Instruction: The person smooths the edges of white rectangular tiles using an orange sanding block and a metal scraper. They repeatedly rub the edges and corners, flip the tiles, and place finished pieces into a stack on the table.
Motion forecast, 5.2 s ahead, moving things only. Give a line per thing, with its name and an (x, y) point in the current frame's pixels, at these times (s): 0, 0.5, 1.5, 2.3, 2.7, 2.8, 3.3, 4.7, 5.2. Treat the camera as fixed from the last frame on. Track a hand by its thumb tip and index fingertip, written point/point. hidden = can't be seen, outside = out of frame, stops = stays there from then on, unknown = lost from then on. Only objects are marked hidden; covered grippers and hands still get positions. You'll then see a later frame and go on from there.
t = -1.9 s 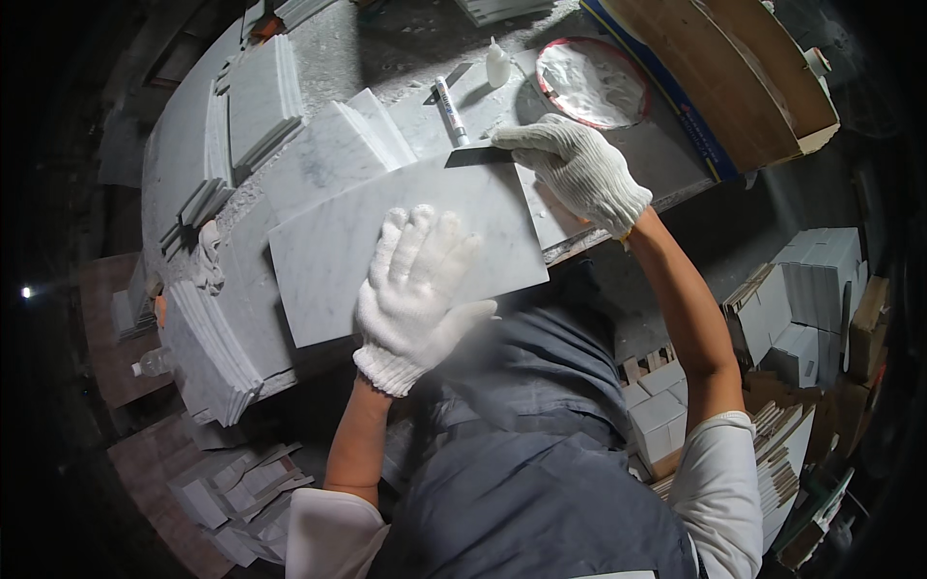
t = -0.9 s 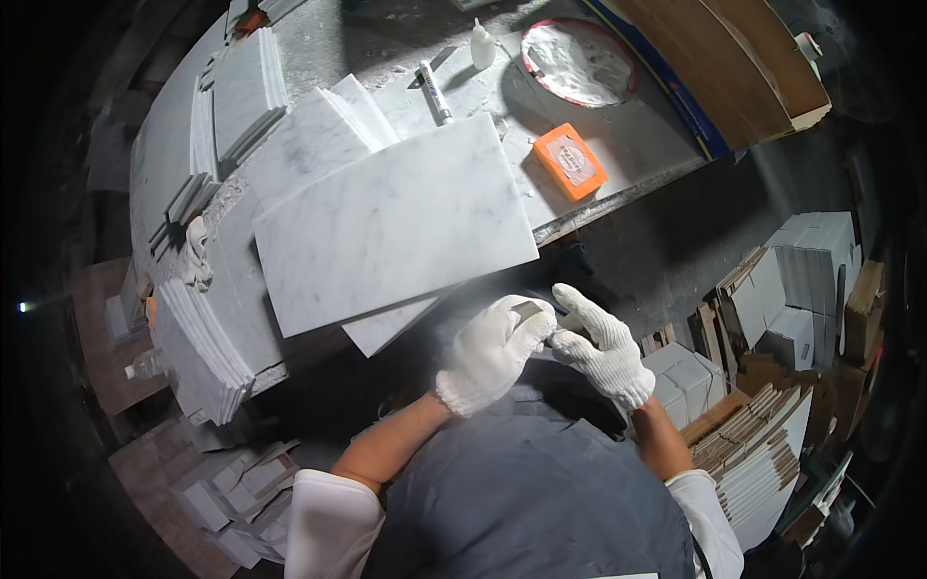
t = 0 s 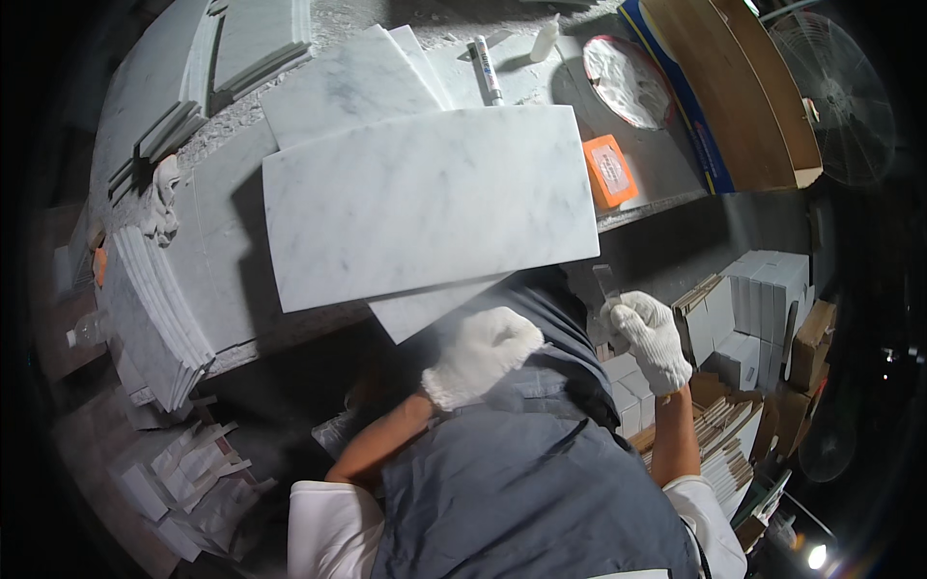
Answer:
white rectangular marble tile: (430, 203) (430, 203) (412, 189) (442, 252) (461, 248) (466, 251) (534, 266) (556, 270) (565, 243)
metal scraper blade: (607, 287) (574, 300) (522, 312) (523, 261) (524, 243) (538, 251) (611, 320) hidden (676, 117)
orange sanding block: (610, 171) (610, 171) (610, 171) (610, 171) (610, 171) (610, 171) (610, 171) (635, 157) (683, 138)
left hand: (536, 336)/(531, 341) (543, 326)/(539, 316) (294, 177)/(263, 150) (430, 390)/(430, 400) (450, 428)/(455, 389) (430, 429)/(433, 374) (485, 289)/(500, 262) (528, 255)/(555, 245) (527, 227)/(560, 230)
right hand: (605, 310)/(600, 314) (577, 322)/(565, 331) (533, 332)/(514, 321) (525, 296)/(504, 296) (531, 281)/(516, 275) (545, 290)/(530, 281) (623, 347)/(614, 325) (604, 178)/(590, 178) (677, 138)/(664, 132)

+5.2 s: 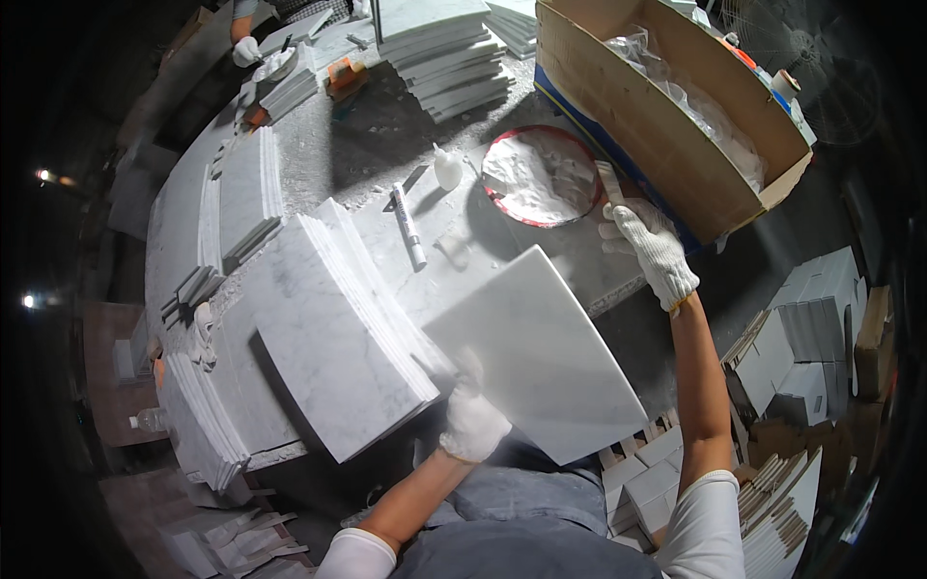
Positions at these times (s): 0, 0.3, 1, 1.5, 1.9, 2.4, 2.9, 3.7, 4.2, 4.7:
white rectangular marble tile: (533, 355) (522, 339) (516, 341) (518, 340) (521, 341) (527, 306) (530, 303) (532, 303) (533, 302) (526, 311)
metal scraper blade: (611, 187) (567, 206) (545, 216) (545, 230) (544, 226) (567, 191) (555, 185) (553, 186) (565, 191) (565, 195)
orange sanding block: (596, 223) (628, 197) stops
left hand: (463, 357)/(505, 351) (448, 343)/(494, 336) (447, 348)/(481, 339) (444, 350)/(485, 341) (446, 347)/(485, 344) (460, 309)/(497, 309) (463, 302)/(501, 308) (466, 292)/(496, 296) (467, 290)/(496, 296) (461, 305)/(491, 306)
right hand: (615, 212)/(606, 208) (592, 230)/(587, 208) (564, 218)/(564, 210) (576, 237)/(571, 227) (572, 234)/(570, 221) (591, 201)/(588, 192) (581, 192)/(577, 184) (579, 191)/(574, 180) (590, 197)/(588, 187) (594, 204)/(591, 192)

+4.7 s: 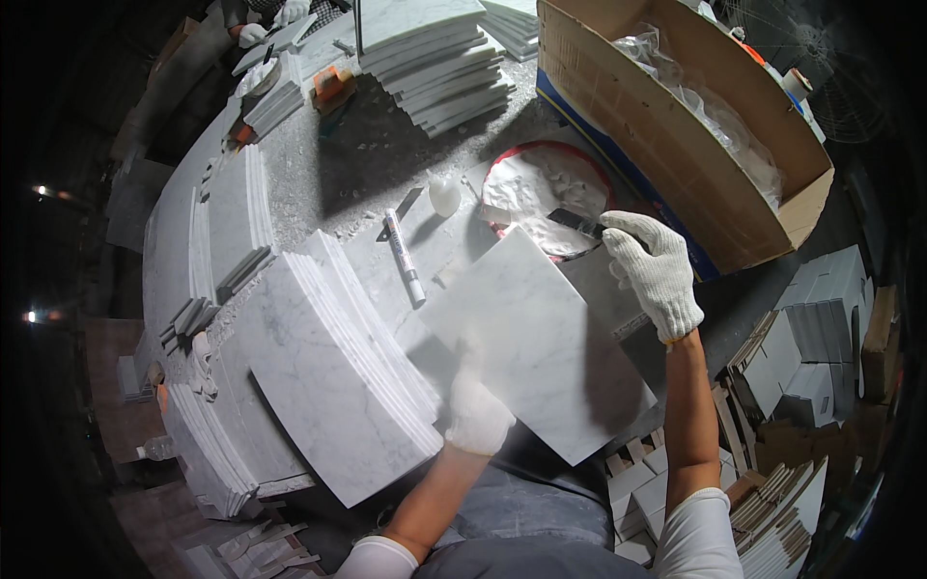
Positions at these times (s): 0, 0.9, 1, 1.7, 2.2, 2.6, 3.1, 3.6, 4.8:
metal scraper blade: (575, 221) (555, 233) (560, 231) (557, 236) (559, 236) (561, 232) (551, 236) (550, 238) (599, 223)
left hand: (464, 339)/(496, 335) (459, 347)/(495, 337) (458, 348)/(496, 339) (457, 351)/(494, 343) (450, 354)/(489, 343) (449, 355)/(489, 341) (452, 355)/(490, 343) (453, 356)/(490, 343) (465, 352)/(496, 341)
right hand: (607, 233)/(603, 217) (583, 233)/(578, 226) (593, 231)/(587, 224) (600, 247)/(593, 228) (581, 241)/(582, 225) (592, 236)/(585, 226) (586, 244)/(580, 226) (585, 249)/(583, 228) (605, 211)/(623, 169)

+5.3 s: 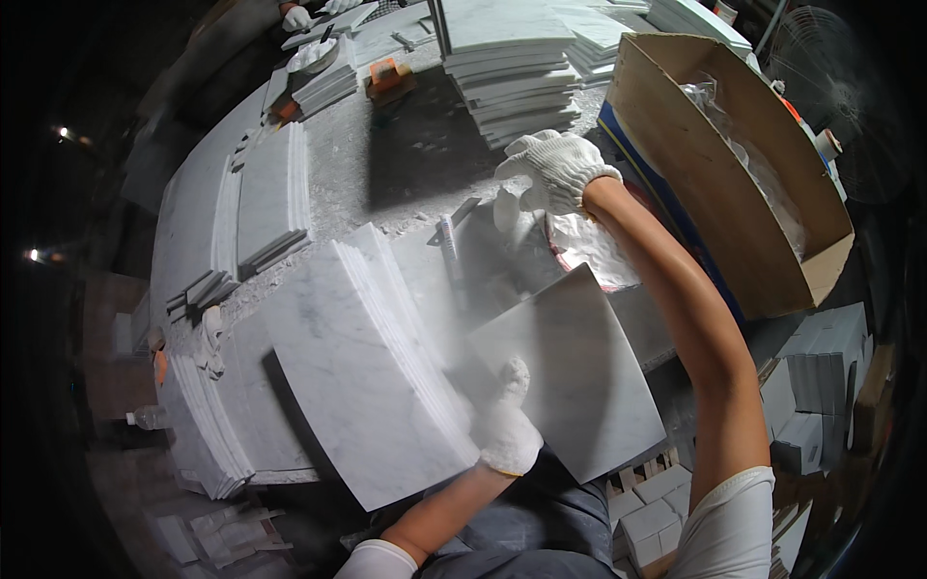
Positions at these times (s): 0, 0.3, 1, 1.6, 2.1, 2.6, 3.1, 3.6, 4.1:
white rectangular marble tile: (565, 373) (571, 372) (580, 407) stops
small plastic squeeze bottle: (507, 208) (505, 178) (663, 350) (634, 342) (630, 340) stops
left hand: (512, 371)/(526, 360) (517, 370)/(532, 360) (522, 391)/(546, 379) (516, 388)/(526, 372) (518, 386)/(536, 374) stops
right hand: (528, 209)/(506, 182) (510, 178)/(514, 155) (673, 360)/(674, 312) (640, 334)/(635, 307) (638, 328)/(630, 309) stops

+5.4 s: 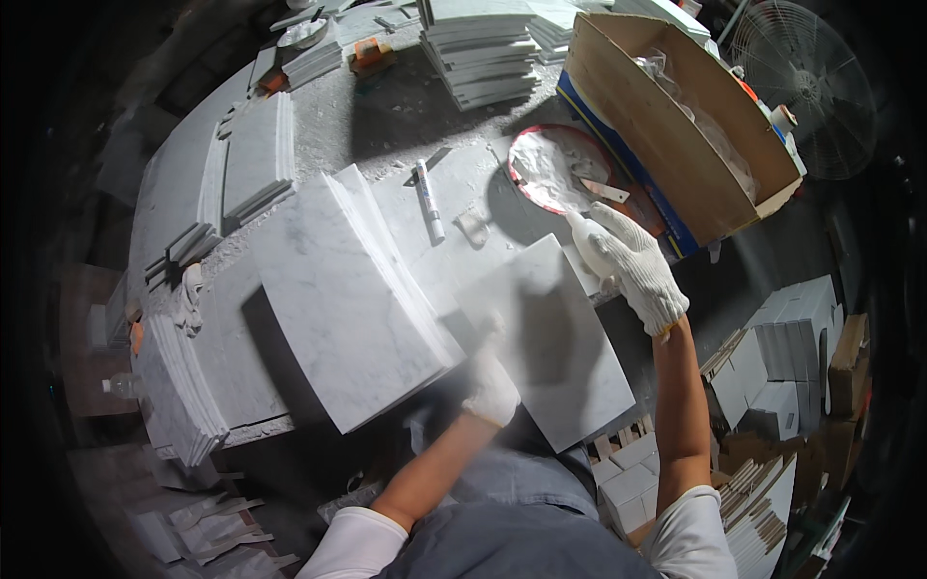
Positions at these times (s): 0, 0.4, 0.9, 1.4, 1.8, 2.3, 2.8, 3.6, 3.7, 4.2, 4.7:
metal scraper blade: (604, 190) (604, 190) (604, 190) (604, 190) (604, 190) (599, 191) (568, 202) (576, 239) stops
small plastic squeeze bottle: (591, 243) (455, 194) (446, 177) (449, 182) stops
left hand: (490, 319)/(510, 313) (498, 320)/(517, 314) (496, 323)/(511, 308) (475, 330)/(497, 320) (484, 322)/(517, 321) stops
right hand: (590, 234)/(585, 214) (446, 210)/(465, 193) (444, 183)/(455, 168) (433, 243)/(453, 183) (621, 200)/(646, 181) (608, 192)/(612, 185) (588, 206)/(588, 198) (610, 244)/(606, 234) (607, 245)/(604, 234) (604, 251)/(604, 237) (605, 255)/(607, 239)

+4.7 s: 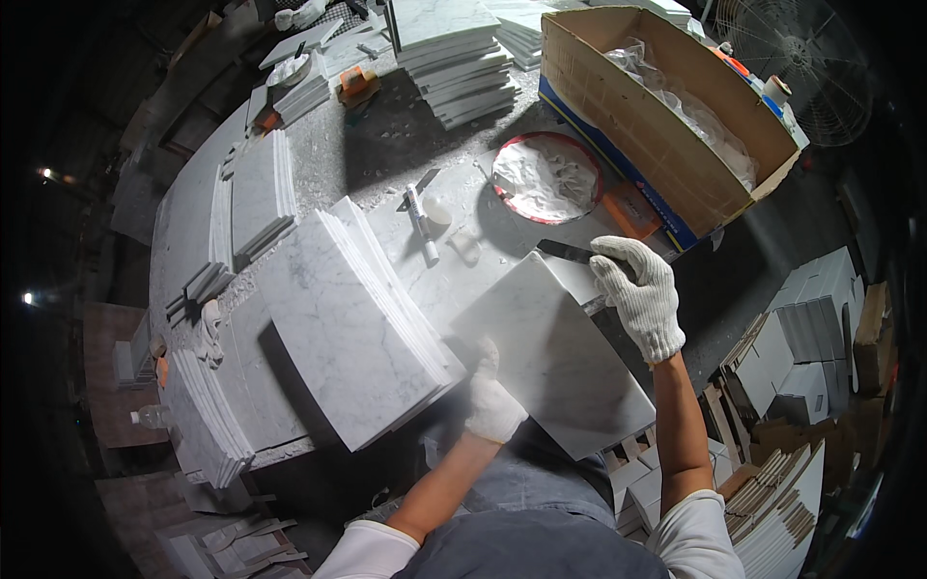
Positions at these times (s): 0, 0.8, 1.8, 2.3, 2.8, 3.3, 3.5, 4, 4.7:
metal scraper blade: (566, 252) (578, 192) stops
small plastic squeeze bottle: (437, 213) (437, 213) (436, 217) (567, 207) (596, 266) (586, 264) stops
right hand: (595, 260)/(597, 244) (590, 190)/(589, 184) (429, 218)/(439, 218) (564, 224)/(570, 182) (606, 275)/(603, 243) (592, 263)/(592, 238) (586, 263)/(589, 236) unknown

